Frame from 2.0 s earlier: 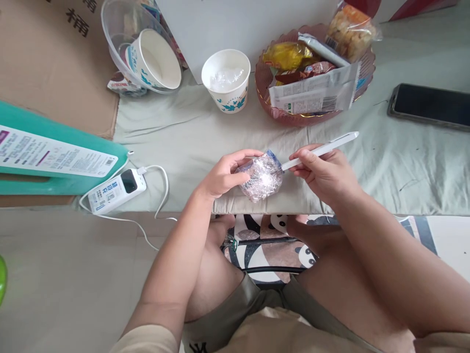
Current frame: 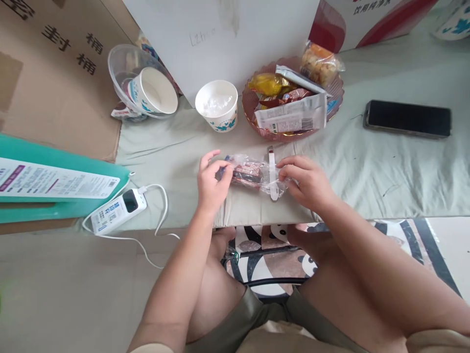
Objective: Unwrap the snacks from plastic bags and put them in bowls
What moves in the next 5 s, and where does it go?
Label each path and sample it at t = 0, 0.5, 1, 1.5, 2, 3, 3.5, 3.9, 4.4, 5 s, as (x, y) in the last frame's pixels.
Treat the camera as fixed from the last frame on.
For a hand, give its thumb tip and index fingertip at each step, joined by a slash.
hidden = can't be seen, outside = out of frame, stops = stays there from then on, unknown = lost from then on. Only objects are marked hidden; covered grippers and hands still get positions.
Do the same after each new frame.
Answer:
clear plastic wrap: (251, 174) (247, 166) (247, 168) (249, 178) (250, 185) (256, 199) (249, 205) (249, 207) (249, 209) (242, 206)
red-brown snack packet: (248, 174) (249, 167) (251, 169) (255, 170) (260, 171) (258, 172) (266, 172) (275, 173) (254, 81) (247, 100)
blue snack packet: (224, 170) (224, 171) (227, 171) (238, 182) (244, 188) (250, 195) (250, 195) (250, 195) (250, 195) (246, 201)
left hand: (231, 165)/(231, 166) (201, 153)/(199, 156) (201, 156)/(204, 157) (203, 169)/(203, 178) (214, 198)/(205, 214) (237, 166)/(235, 174) (235, 169)/(232, 177) (232, 167)/(232, 175) (229, 168)/(229, 176) (228, 167)/(226, 175)
right hand: (289, 177)/(280, 183) (303, 161)/(293, 154) (297, 163)/(290, 164) (300, 173)/(292, 180) (286, 192)/(285, 203) (261, 189)/(249, 179) (270, 176)/(262, 175) (274, 176)/(268, 173) (250, 69)/(257, 65) (257, 198)/(241, 193)

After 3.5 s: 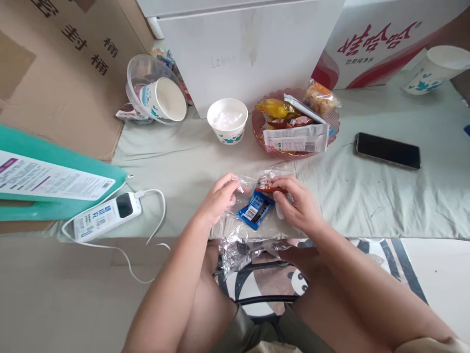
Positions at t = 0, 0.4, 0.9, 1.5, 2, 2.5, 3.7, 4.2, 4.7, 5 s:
clear plastic wrap: (253, 218) (254, 220) (254, 221) (246, 219) (264, 208) (266, 208) (255, 210) (267, 215) (266, 205) (277, 202)
red-brown snack packet: (270, 186) (281, 189) (267, 106) (257, 120) stops
blue snack packet: (256, 209) (256, 209) (256, 209) (250, 213) (291, 181) (260, 116) (265, 119) stops
left hand: (243, 182)/(238, 189) (239, 179)/(239, 187) (237, 180)/(236, 188) (236, 179)/(233, 187) (233, 176)/(232, 184) (233, 177)/(230, 183) (234, 182)/(229, 192) (232, 192)/(234, 197) (216, 163)/(216, 170) (242, 197)/(234, 195)
right hand: (276, 191)/(268, 190) (282, 192)/(277, 189) (267, 97)/(271, 93) (262, 211)/(246, 205) (282, 197)/(278, 178) (262, 106)/(264, 109) (283, 183)/(289, 172) (297, 177)/(299, 183) (320, 166)/(319, 175) (331, 163)/(330, 168)

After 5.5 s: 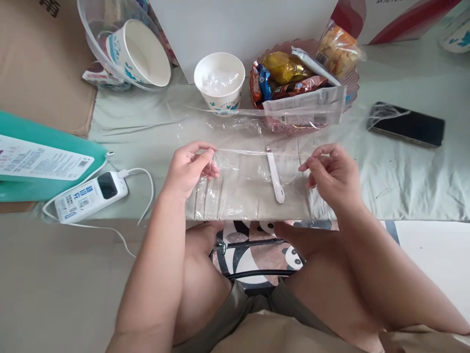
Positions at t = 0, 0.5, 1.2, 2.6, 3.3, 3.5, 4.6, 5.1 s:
clear plastic wrap: (268, 147) (271, 178) (266, 188) (263, 203) (261, 161) (265, 160) (275, 180) (273, 185)
left hand: (216, 153)/(215, 153) (209, 162)/(203, 171) (214, 149)/(213, 168) (240, 199)/(249, 157) (251, 169)/(252, 166) (249, 174)/(248, 165) (251, 178)/(248, 159) (248, 174)/(247, 167)

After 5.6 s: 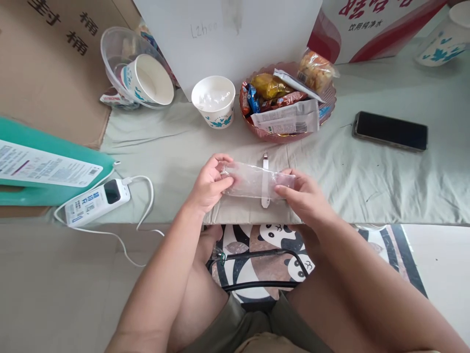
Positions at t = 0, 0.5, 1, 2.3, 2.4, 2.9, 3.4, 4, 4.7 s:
clear plastic wrap: (256, 182) (265, 184) (195, 128) hidden hidden hidden hidden hidden hidden
red-brown snack packet: (245, 98) (245, 98) (245, 98) (245, 98) (250, 103) (403, 18) hidden hidden hidden
blue snack packet: (253, 98) (253, 98) (253, 98) (253, 98) (258, 102) (411, 17) (456, 38) outside hidden
white paper bowl with teal print: (214, 101) (214, 101) (214, 101) (217, 90) (217, 88) (316, 32) (397, 50) (407, 59) outside
pink scalloped bowl of snacks: (288, 102) (288, 102) (288, 102) (292, 97) (294, 98) outside outside outside outside
left hand: (235, 180)/(227, 162) (271, 191)/(271, 180) (198, 131)/(193, 133) (229, 116)/(227, 118) (231, 112)/(228, 114) (321, 65)/(317, 65) (393, 76)/(384, 78) (396, 79)/(391, 81) (419, 74)/(450, 60)
right hand: (274, 185)/(281, 177) (269, 193)/(273, 196) (275, 177)/(273, 179) (286, 138)/(298, 132) (290, 137)/(303, 134) (428, 99)/(454, 103) (456, 89)/outside (441, 48)/(462, 35) outside

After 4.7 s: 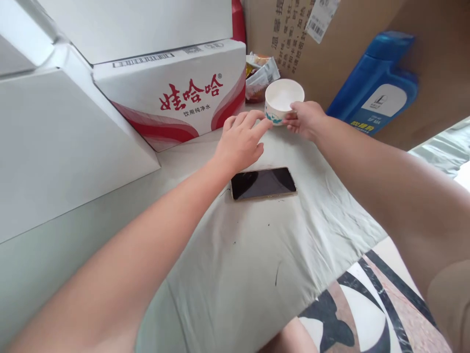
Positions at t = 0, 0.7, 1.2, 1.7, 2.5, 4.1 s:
white paper bowl with teal print: (283, 101) (278, 111) stops
white paper bowl with teal print: outside outside outside (31, 309) (79, 273) outside
clear plastic bowl: outside outside outside outside (125, 240) (125, 240)
left hand: (257, 144)/(270, 130) outside outside unknown
right hand: (284, 106)/(289, 110) outside outside outside unknown

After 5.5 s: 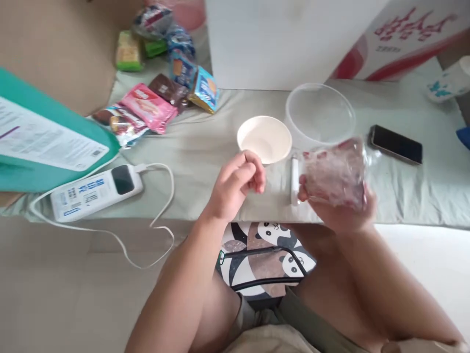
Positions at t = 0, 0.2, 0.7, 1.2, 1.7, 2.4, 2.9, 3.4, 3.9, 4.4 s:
white utility knife: (295, 180) (295, 180) (295, 180) (313, 170) (306, 178) (333, 175) (336, 167) (349, 172) stops
red snack packet in clear wrap: (335, 176) (340, 181) (332, 170) (296, 159) (290, 169) (284, 162) (282, 168) (293, 182) (287, 181) (291, 182)
left hand: (261, 160)/(256, 175) (321, 196)/(305, 182) (319, 186)/(303, 163) (286, 167)/(265, 150) (282, 174)/(274, 157) (260, 163)/(254, 157) (273, 181)/(274, 171) (272, 160)/(263, 166) (267, 160)/(255, 165) (271, 157)/(260, 164)
right hand: (365, 187)/(318, 150) (372, 179)/(302, 173) (317, 181)/(312, 173) (320, 182)/(314, 181) (311, 185)/(300, 187) (333, 181)/(328, 189) (337, 173)/(331, 170) (308, 186)/(299, 179) (302, 194)/(288, 179) (309, 192)/(293, 186)

